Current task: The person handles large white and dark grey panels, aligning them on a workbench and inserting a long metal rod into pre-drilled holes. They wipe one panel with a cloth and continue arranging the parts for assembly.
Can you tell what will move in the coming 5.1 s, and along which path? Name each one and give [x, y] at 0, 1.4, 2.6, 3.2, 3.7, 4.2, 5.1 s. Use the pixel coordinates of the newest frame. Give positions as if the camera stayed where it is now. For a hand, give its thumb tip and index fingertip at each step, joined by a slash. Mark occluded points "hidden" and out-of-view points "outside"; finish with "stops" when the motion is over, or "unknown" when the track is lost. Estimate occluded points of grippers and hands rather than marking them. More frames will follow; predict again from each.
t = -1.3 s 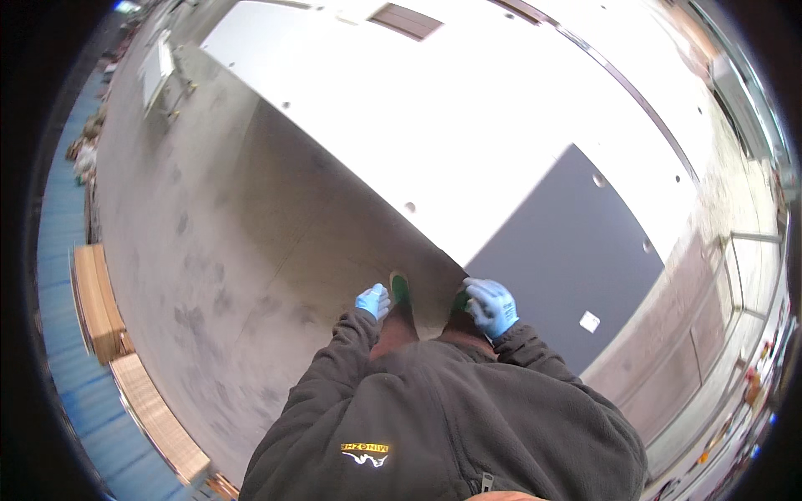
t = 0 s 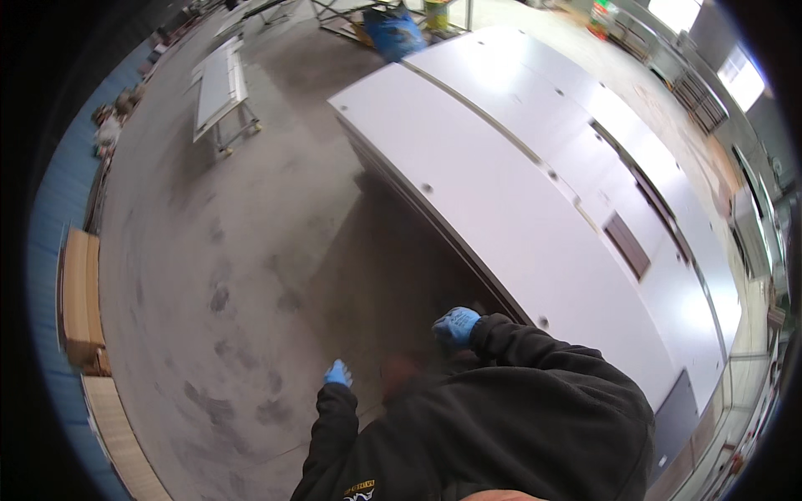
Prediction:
left hand: [337, 360]/[343, 364] [229, 183]/[234, 186] [273, 64]/[273, 72] [324, 2]/[325, 6] outside outside outside
right hand: [441, 337]/[440, 336] [282, 103]/[286, 104] [323, 24]/[326, 26] [341, 2]/[343, 4] outside outside outside

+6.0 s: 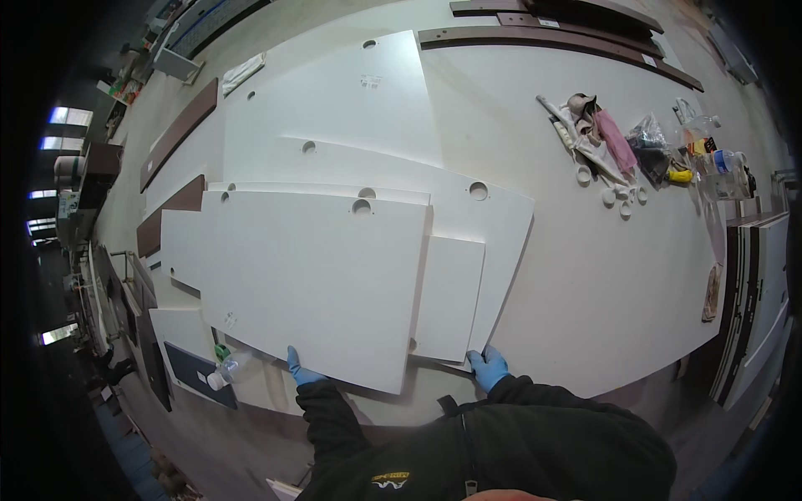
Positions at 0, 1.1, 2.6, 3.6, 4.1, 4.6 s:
stack of white panels: [338, 282] [320, 285] [345, 305] [464, 338] [494, 348] [527, 342]
left hand: [288, 347]/[303, 329] [323, 354]/[332, 340] [344, 378]/[355, 363] [460, 412]/[467, 395] [497, 421]/[508, 405] [541, 400]/[553, 392]
right hand: [470, 351]/[475, 355] [418, 215]/[441, 206] [484, 224]/[497, 236] [595, 253]/[599, 260] [615, 265]/[619, 268] [641, 246]/[646, 245]

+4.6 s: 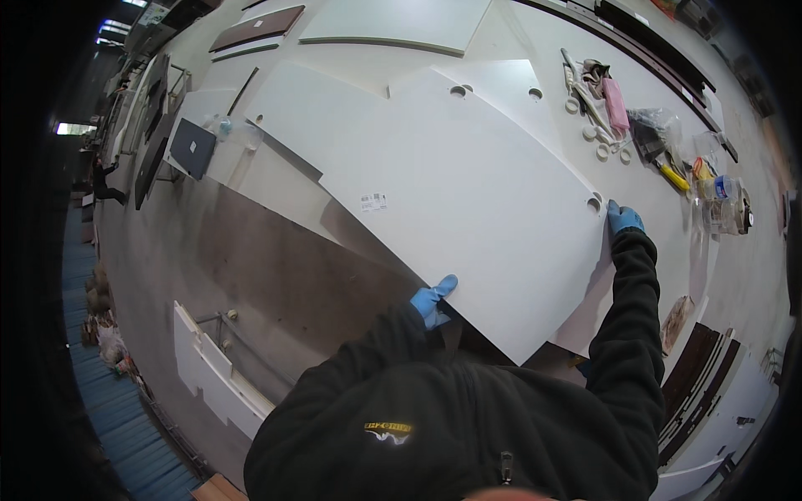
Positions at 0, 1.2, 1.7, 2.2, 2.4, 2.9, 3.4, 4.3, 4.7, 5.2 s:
stack of white panels: [464, 200] [466, 180] [478, 180] [466, 169] [504, 87] stops
white panel with two holes and a label: [399, 18] [399, 18] [399, 18] [399, 18] [399, 18] [402, 14] [405, 14] [408, 18] [414, 35] [446, 165]
left hand: [449, 276]/[465, 285] [352, 190]/[357, 196] [378, 198]/[383, 206] [318, 91]/[323, 94] [315, 52]/[302, 54] [319, 33]/[303, 44] [306, 30]/[298, 46] [310, 23]/[301, 42] [293, 46]/[301, 56] [297, 125]/[298, 140]
right hand: [612, 201]/[619, 216] [483, 228]/[514, 203] [489, 220]/[514, 196] [497, 148]/[513, 129] [480, 78]/[497, 68] [468, 41]/[492, 52] [494, 38]/[505, 59] [495, 33]/[496, 51] [519, 66]/[516, 84] [548, 274]/[542, 288]

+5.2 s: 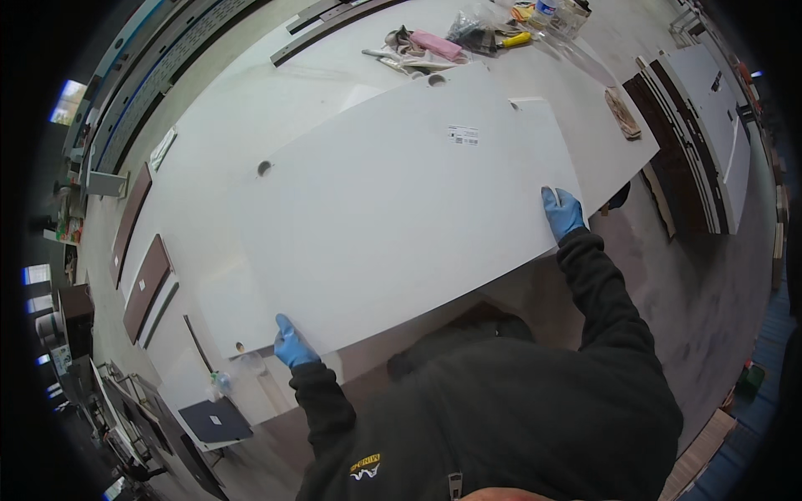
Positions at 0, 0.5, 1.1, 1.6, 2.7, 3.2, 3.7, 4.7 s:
white panel with two holes and a label: [407, 213] [446, 220] [420, 235] [460, 206] stops
beige cloth: [622, 113] [622, 113] [622, 113] [608, 105] [494, 91] [485, 82] [567, 224] [558, 181]
left hand: [278, 316]/[292, 324] [327, 314]/[341, 321] [325, 328]/[319, 351] [475, 222]/[431, 214] [484, 215]/[440, 207] [482, 217]/[438, 209] [479, 214]/[436, 206] [476, 208]/[435, 200]
right hand: [544, 189]/[549, 201] [572, 201]/[578, 203] [613, 122]/[619, 112] [612, 108]/[609, 102] [505, 110]/[500, 89] [501, 107]/[497, 85] [585, 246]/[579, 226] [561, 212]/[567, 189]

